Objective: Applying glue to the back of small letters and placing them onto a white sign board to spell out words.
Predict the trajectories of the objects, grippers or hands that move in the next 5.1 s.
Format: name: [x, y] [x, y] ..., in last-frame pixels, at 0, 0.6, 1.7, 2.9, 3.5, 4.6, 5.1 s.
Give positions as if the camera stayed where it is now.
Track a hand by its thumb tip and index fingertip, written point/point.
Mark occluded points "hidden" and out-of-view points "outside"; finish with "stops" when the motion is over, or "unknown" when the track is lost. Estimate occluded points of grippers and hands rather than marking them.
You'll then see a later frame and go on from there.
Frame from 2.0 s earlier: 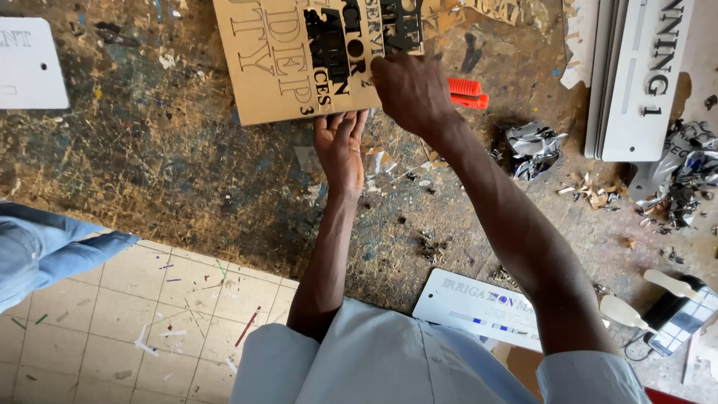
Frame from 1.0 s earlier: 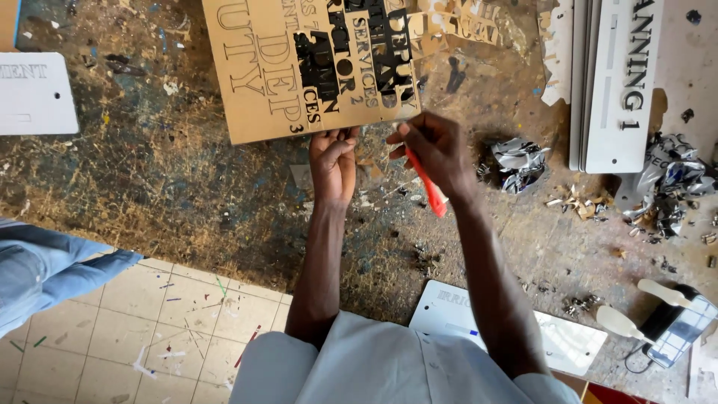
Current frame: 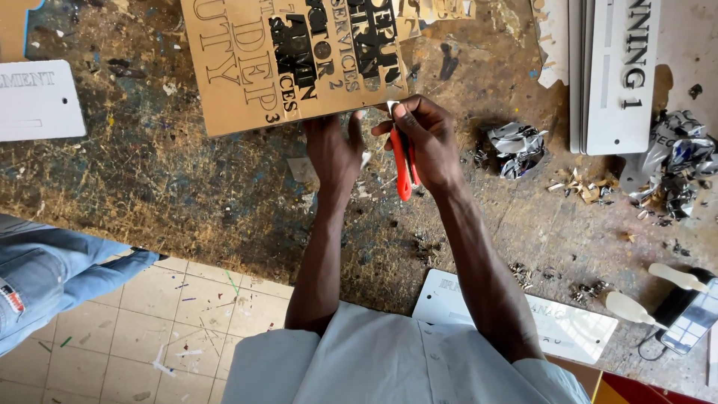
brown lettered cutout sheet: [296, 58] [310, 55] stops
orange utility knife: [402, 159] [394, 167] [448, 181] [493, 218] stops
small brown numeral 2: hidden hidden hidden [581, 313] [578, 332] [564, 321] [598, 343]
left hand: [355, 116]/[340, 98] [356, 144]/[352, 128] [396, 175]/[394, 158] [578, 308]/[593, 299] [579, 344]/[591, 334] [556, 329]/[565, 314] [600, 353]/[596, 332]
right hand: [399, 110]/[395, 122] [398, 111]/[392, 121] [483, 147]/[473, 151] [579, 312]/[584, 307] [567, 330]/[569, 319] [642, 364]/[636, 335] [578, 359]/[574, 352]

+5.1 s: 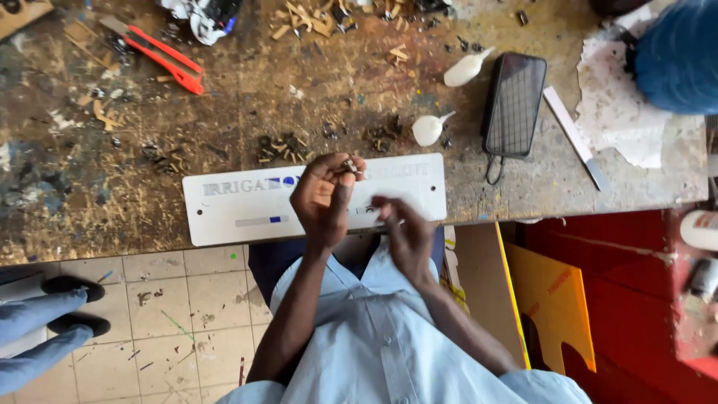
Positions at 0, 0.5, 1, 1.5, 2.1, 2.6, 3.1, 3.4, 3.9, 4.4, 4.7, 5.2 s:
white glue bottle with nozzle: [427, 129] [433, 148] [423, 167] [433, 164] [421, 168] [423, 169] [417, 168] stops
small brown numeral 2: [350, 167] [356, 182] [361, 193] [361, 195] [353, 191] [345, 188] [353, 187] stops
left hand: [352, 177]/[346, 156] [315, 188]/[315, 171] [360, 203]/[362, 183] [361, 198]/[359, 189] [353, 197]/[354, 185] [345, 194]/[345, 180] [352, 195]/[354, 182] stops
right hand: [382, 211]/[374, 205] [425, 152]/[443, 116] [415, 172]/[423, 156] [437, 169]/[432, 159] [423, 173]/[425, 162] [427, 173]/[428, 163] [412, 175]/[417, 164] [410, 175]/[416, 163] [410, 177]/[417, 164] [413, 178]/[419, 165] stops

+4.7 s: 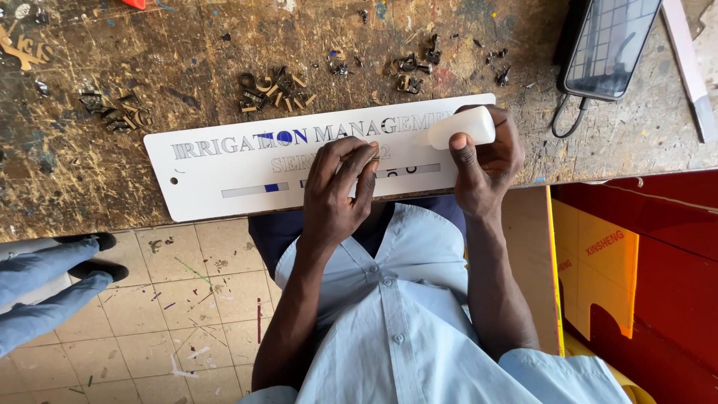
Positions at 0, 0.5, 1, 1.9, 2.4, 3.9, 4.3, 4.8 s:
white glue bottle with nozzle: [462, 128] [464, 130] [460, 134] [497, 120] [464, 63] stops
small brown numeral 2: [376, 153] [375, 153] [374, 154] [384, 163] [376, 167] [387, 169] [389, 161] [391, 153]
left hand: [375, 162]/[379, 144] [373, 161]/[379, 144] [372, 161]/[378, 144] [381, 169]/[389, 154] [372, 176]/[377, 161] [381, 180]/[391, 173] [376, 170]/[383, 159] [379, 164]/[389, 144]
right hand: [456, 139]/[464, 117] [462, 142]/[469, 122] [458, 146]/[466, 123] [483, 133]/[513, 114] [455, 81]/[479, 54] [393, 174]/[389, 164] [398, 164]/[393, 155] [397, 158]/[389, 150]

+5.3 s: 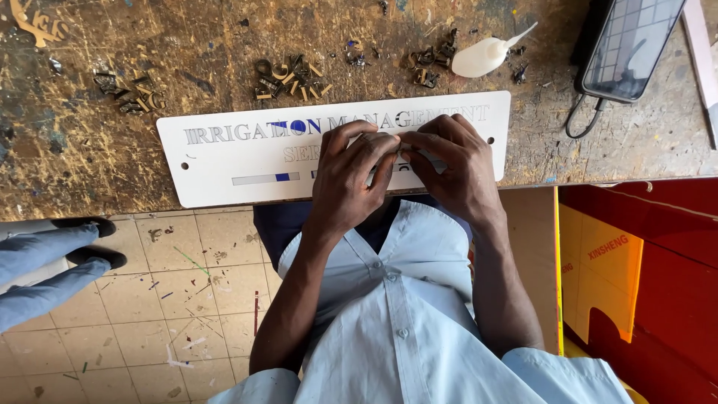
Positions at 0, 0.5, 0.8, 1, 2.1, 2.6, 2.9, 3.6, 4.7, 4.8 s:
left hand: [394, 153]/[399, 140] [394, 154]/[402, 139] [379, 149]/[394, 135] [384, 150]/[396, 135] [388, 152]/[400, 135] [384, 152]/[398, 136] [378, 149]/[394, 134] [357, 163]/[372, 156] [365, 158]/[373, 149] [366, 157]/[373, 148]
right hand: [405, 150]/[399, 142] [407, 148]/[399, 141] [405, 148]/[397, 141] [405, 149]/[397, 142] [405, 148]/[398, 139] [411, 147]/[405, 135] [420, 141]/[412, 131] [438, 137]/[429, 132] [480, 116]/[474, 110] [480, 116]/[474, 109]

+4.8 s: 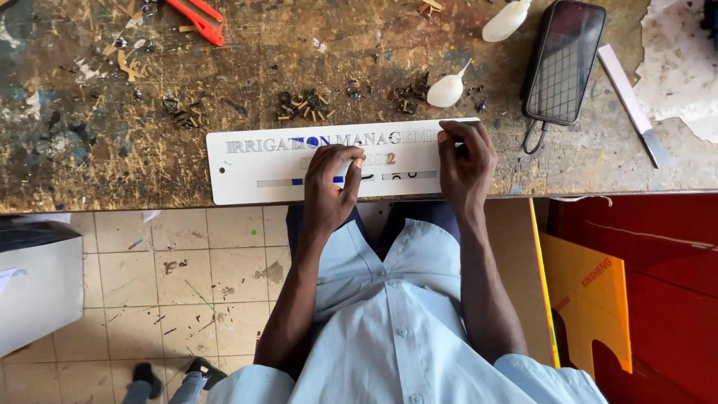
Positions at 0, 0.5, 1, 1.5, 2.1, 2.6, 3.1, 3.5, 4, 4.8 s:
white glue bottle with nozzle: [445, 91] [449, 82] [459, 89] [472, 120] [465, 120] [445, 138] [445, 143] [446, 144] [456, 139] [478, 138]
small brown letter S: hidden hidden hidden [357, 135] [352, 157] [347, 158] [334, 156] [292, 154] [366, 156] [374, 155]
left hand: [358, 161]/[364, 153] [387, 99]/[394, 75] [386, 93]/[394, 78] [358, 143]/[360, 125] [355, 164]/[357, 150] [348, 166]/[354, 149] [339, 163]/[335, 148] [294, 159]/[292, 144] [367, 161]/[364, 148] [373, 161]/[373, 150]
right hand: [446, 130]/[441, 125] [446, 90]/[480, 58] [457, 91]/[475, 83] [478, 132]/[490, 107] [464, 128]/[479, 99] [450, 140]/[452, 128] [443, 145]/[450, 131] [443, 145]/[450, 131] [453, 139]/[462, 133] [481, 141]/[484, 124]

